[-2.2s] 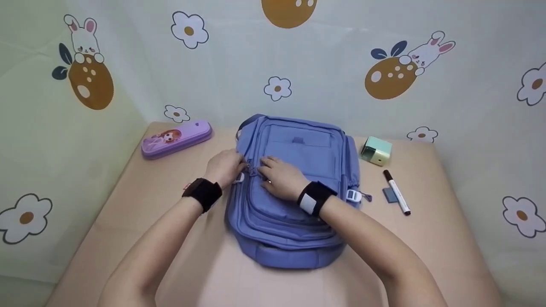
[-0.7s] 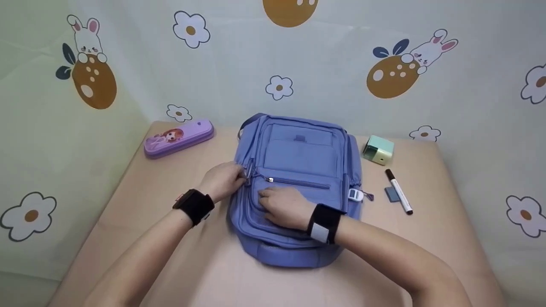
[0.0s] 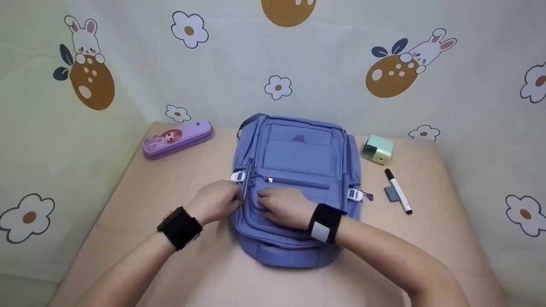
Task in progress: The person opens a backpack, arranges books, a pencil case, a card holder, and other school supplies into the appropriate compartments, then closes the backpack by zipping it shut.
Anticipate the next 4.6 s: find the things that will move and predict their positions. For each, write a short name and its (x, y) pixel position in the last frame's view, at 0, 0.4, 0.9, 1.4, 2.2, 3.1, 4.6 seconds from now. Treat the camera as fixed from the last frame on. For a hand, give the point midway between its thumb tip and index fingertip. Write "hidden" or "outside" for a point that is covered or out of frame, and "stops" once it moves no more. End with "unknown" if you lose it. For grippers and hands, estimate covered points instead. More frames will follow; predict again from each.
left hand: (233, 203) (233, 205) (233, 206) (234, 213) (243, 228) (245, 227) (275, 234)
right hand: (262, 214) (264, 216) (290, 220) (291, 218) (296, 221) (318, 233) (334, 227)

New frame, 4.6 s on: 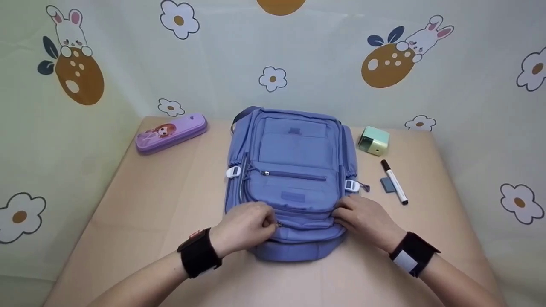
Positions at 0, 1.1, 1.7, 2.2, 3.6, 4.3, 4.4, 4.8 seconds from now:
left hand: (271, 228) (296, 232) (271, 225) (272, 223) (272, 223) (305, 227) (305, 224) (301, 223)
right hand: (330, 219) (331, 217) (331, 218) (293, 242) (342, 220) (342, 218) (343, 216) (345, 211)

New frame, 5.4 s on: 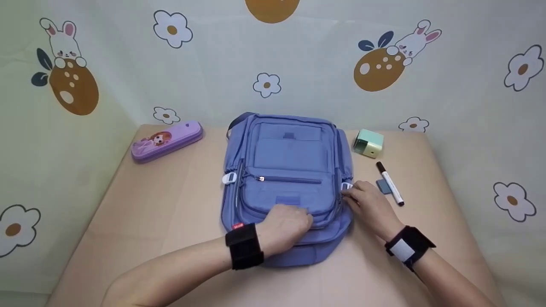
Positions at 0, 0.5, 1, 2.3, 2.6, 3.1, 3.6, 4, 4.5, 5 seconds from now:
left hand: (296, 228) (296, 227) (297, 227) (296, 230) (300, 231) (305, 205) (309, 188) (272, 161) (245, 163) (254, 158)
right hand: (340, 200) (341, 202) (339, 195) (340, 167) (337, 170) (331, 178) (321, 172) (324, 167) (322, 155) (322, 154)

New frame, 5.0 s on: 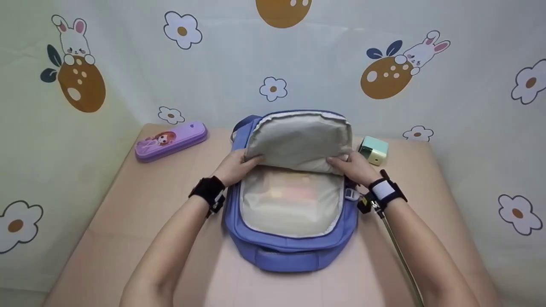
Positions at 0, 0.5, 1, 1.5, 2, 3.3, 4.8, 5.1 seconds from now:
mint green pencil sharpener: (374, 150) (374, 150) (372, 148) (370, 148) (374, 146) (323, 184) (323, 180) (323, 180)
left hand: (259, 161) (255, 153) stops
right hand: (327, 160) (344, 154) (372, 149) (372, 150) (377, 149) (327, 187) (340, 154) (331, 158)

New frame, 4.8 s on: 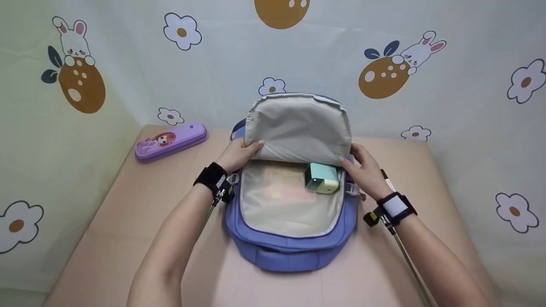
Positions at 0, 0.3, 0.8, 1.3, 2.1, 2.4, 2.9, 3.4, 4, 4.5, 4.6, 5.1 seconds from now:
purple cartoon pencil case: (171, 142) (171, 142) (171, 142) (171, 142) (172, 141) (179, 150) (185, 161) (191, 166) (253, 184) (277, 183) (282, 182) (283, 174)
left hand: (254, 150) (254, 151) (255, 150) (207, 138) (170, 151) (175, 160) (177, 170) (181, 174) (234, 188) (268, 197) (274, 197) (286, 186)
right hand: (339, 154) (330, 157) (328, 153) stops

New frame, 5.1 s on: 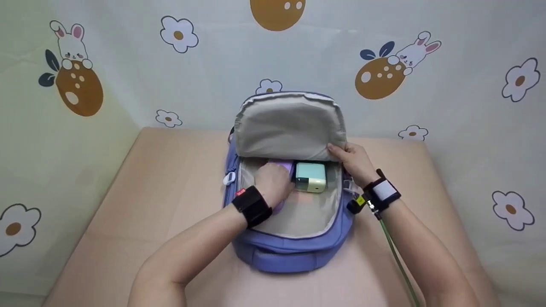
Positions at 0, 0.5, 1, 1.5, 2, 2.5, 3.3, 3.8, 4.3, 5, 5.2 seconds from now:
left hand: (283, 187) (250, 178) (242, 152) (241, 172) (244, 198) (244, 213) (256, 218) (306, 216) (311, 213) stops
right hand: (325, 151) (325, 151) (327, 154) (336, 166) (336, 186) (331, 203) (327, 211) (325, 215) (341, 189) (338, 172) (339, 173)

